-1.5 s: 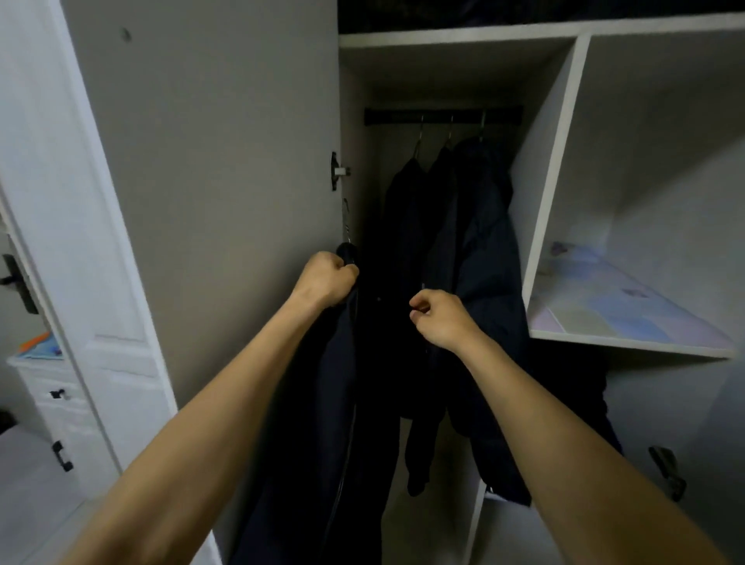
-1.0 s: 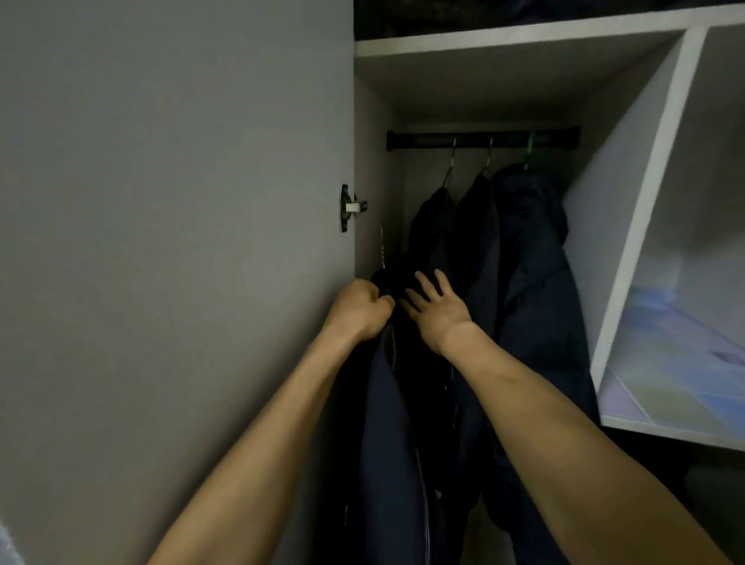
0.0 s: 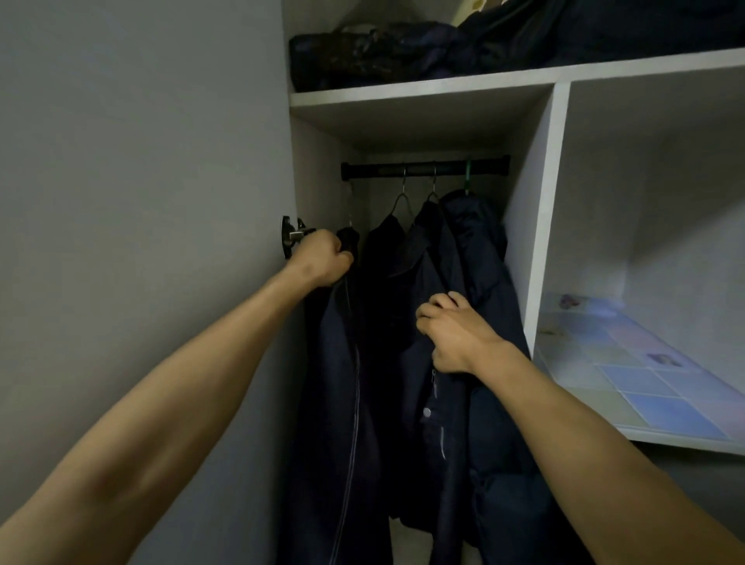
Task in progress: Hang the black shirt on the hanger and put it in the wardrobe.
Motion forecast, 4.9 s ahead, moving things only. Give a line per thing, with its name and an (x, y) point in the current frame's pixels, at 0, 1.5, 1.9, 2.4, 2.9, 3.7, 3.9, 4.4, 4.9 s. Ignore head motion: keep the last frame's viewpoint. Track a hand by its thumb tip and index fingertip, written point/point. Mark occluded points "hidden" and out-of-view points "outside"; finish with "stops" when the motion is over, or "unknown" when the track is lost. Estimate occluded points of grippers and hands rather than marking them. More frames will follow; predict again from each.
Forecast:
black shirt on a hanger: (335, 414) (333, 478) (330, 458) (340, 363) (345, 313) (350, 342) (348, 349) (347, 358) (357, 363)
dark collared jacket: (410, 367) (399, 393) (396, 411) (396, 354) (396, 320) (396, 336) (395, 341) (389, 352) (393, 353)
left hand: (345, 255)/(330, 266) (335, 321)/(325, 334) (343, 297)/(333, 310) (355, 234)/(346, 241) (364, 193)/(357, 196) (369, 242)/(362, 244) (354, 248)/(354, 248) (374, 259)/(362, 249) (400, 307)/(396, 270)
right hand: (432, 353)/(420, 333) (430, 461)/(419, 454) (412, 366)/(399, 353) (397, 258)/(406, 249) (402, 257)/(407, 254) (399, 276)/(412, 284) (407, 274)/(417, 285) (413, 289)/(418, 281) (433, 330)/(466, 292)

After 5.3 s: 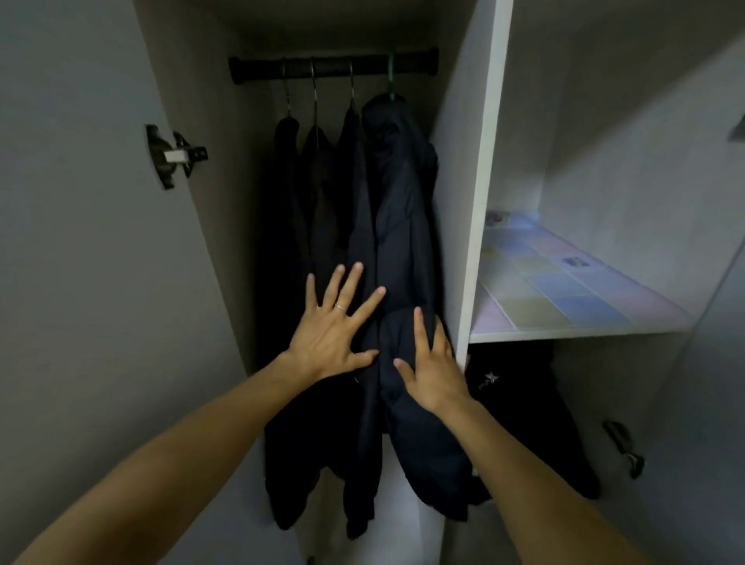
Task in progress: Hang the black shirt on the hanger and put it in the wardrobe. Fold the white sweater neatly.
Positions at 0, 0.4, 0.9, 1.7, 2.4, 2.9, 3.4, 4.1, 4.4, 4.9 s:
left hand: (376, 355)/(381, 289) (394, 430)/(422, 386) (402, 440)/(422, 409) outside unknown
right hand: (397, 359)/(421, 310) (430, 451)/(429, 400) (470, 485)/(459, 473) outside unknown

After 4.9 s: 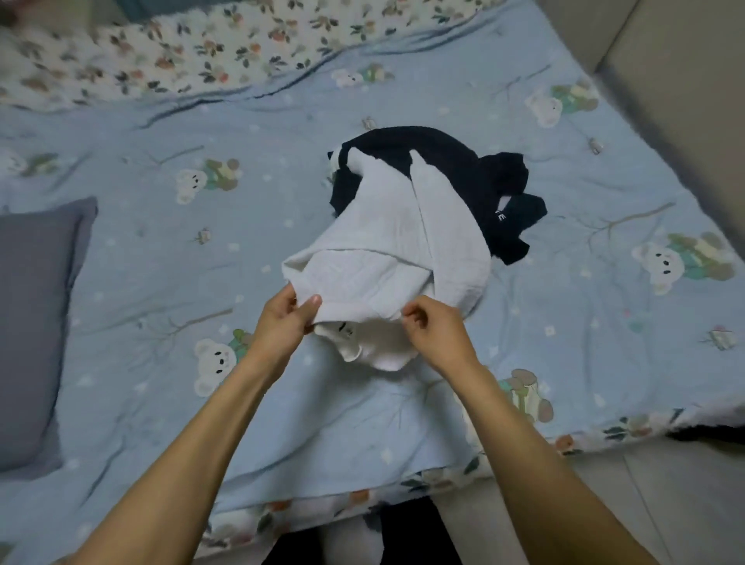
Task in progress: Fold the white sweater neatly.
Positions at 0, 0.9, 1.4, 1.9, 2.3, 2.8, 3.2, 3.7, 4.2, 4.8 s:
white sweater: (384, 262) (61, 529) (102, 473) (115, 471) (112, 491) (55, 562) outside outside outside (95, 463)
left hand: (312, 299)/(319, 285) outside outside outside outside outside unknown
right hand: (406, 321)/(399, 319) outside outside (3, 411)/(26, 431) (53, 448)/(60, 465) outside unknown

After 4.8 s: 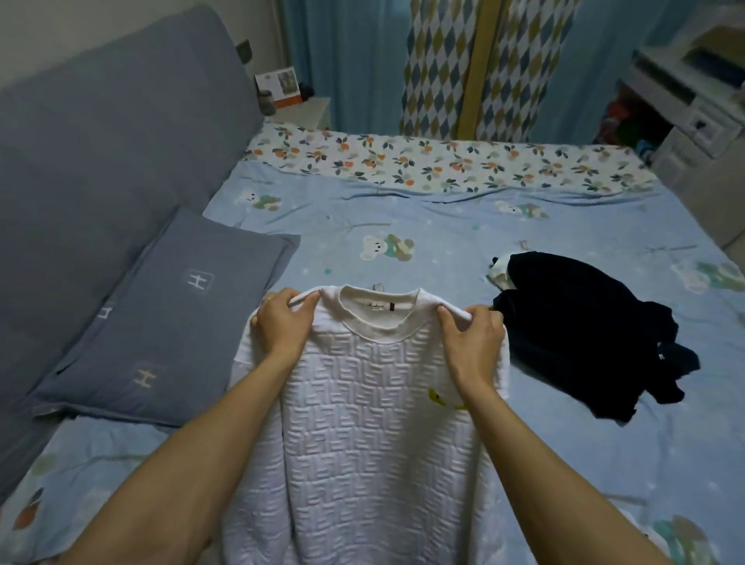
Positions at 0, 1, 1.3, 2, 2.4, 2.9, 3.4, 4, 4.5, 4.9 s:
white sweater: (375, 437) (401, 408) (413, 407) (466, 412) (423, 424) (378, 426) (361, 423) (376, 428) stops
left hand: (316, 289)/(306, 306) (411, 414)/(418, 413) (436, 439)/(445, 417) (548, 411)/(556, 406) (372, 434)/(376, 431) (250, 469)/(244, 466) (187, 397)/(192, 393) (240, 375)/(247, 372) (485, 400)/(492, 401) (579, 421)/(587, 425)
right hand: (442, 305)/(456, 316) (439, 472)/(457, 469) (489, 475)/(481, 471) (629, 445)/(613, 431) (457, 433)/(442, 430) (303, 457)/(294, 455) (256, 426)/(252, 423) (289, 389)/(284, 384) (558, 447)/(554, 441) (617, 463)/(609, 464)

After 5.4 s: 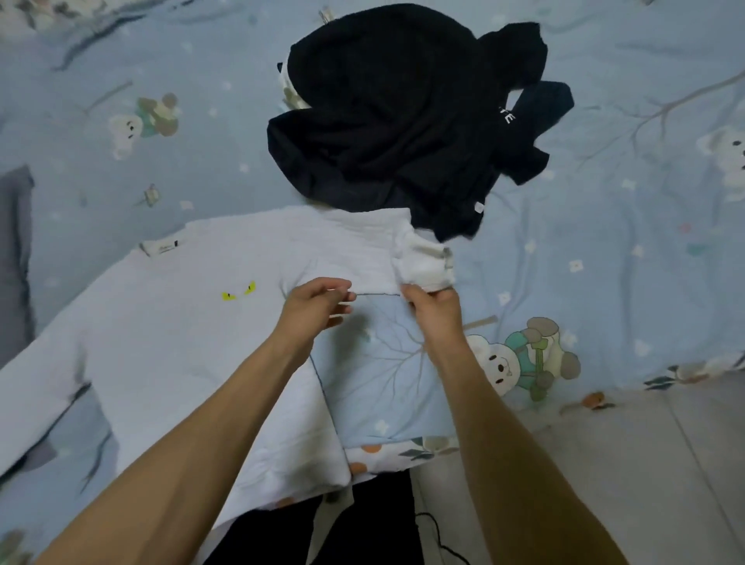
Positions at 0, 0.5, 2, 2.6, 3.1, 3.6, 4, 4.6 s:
white sweater: (209, 355) (220, 363) (238, 347) (240, 354) (227, 364) (219, 363) (220, 363) (208, 365)
left hand: (337, 291)/(345, 288) (109, 390)/(122, 368) (131, 424)/(125, 411) (132, 397)/(120, 382) (210, 285)/(197, 266) (245, 256)/(235, 237) (279, 283)/(266, 258) (294, 413)/(288, 373)
right hand: (400, 285)/(405, 275) (135, 396)/(136, 391) (180, 424)/(182, 420) (183, 384)/(177, 386) (262, 306)/(273, 298) (289, 308)/(298, 314) (308, 328)/(318, 337) (326, 423)/(331, 436)

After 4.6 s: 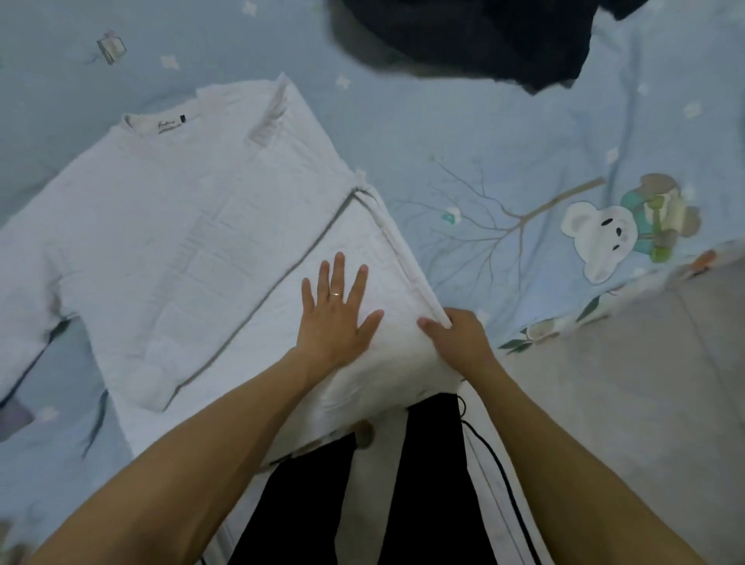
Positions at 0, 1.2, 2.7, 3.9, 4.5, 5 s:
white sweater: (239, 280) (239, 287) outside (206, 294) (241, 274) (266, 272)
left hand: (378, 314)/(357, 272) (209, 486)/(206, 481) outside (78, 368)/(78, 351) (94, 313)/(97, 278) (130, 229)/(103, 208)
right hand: (418, 321)/(430, 334) (263, 496)/(272, 488) outside (189, 293)/(194, 291) (163, 284)/(164, 247) (205, 233)/(209, 192)

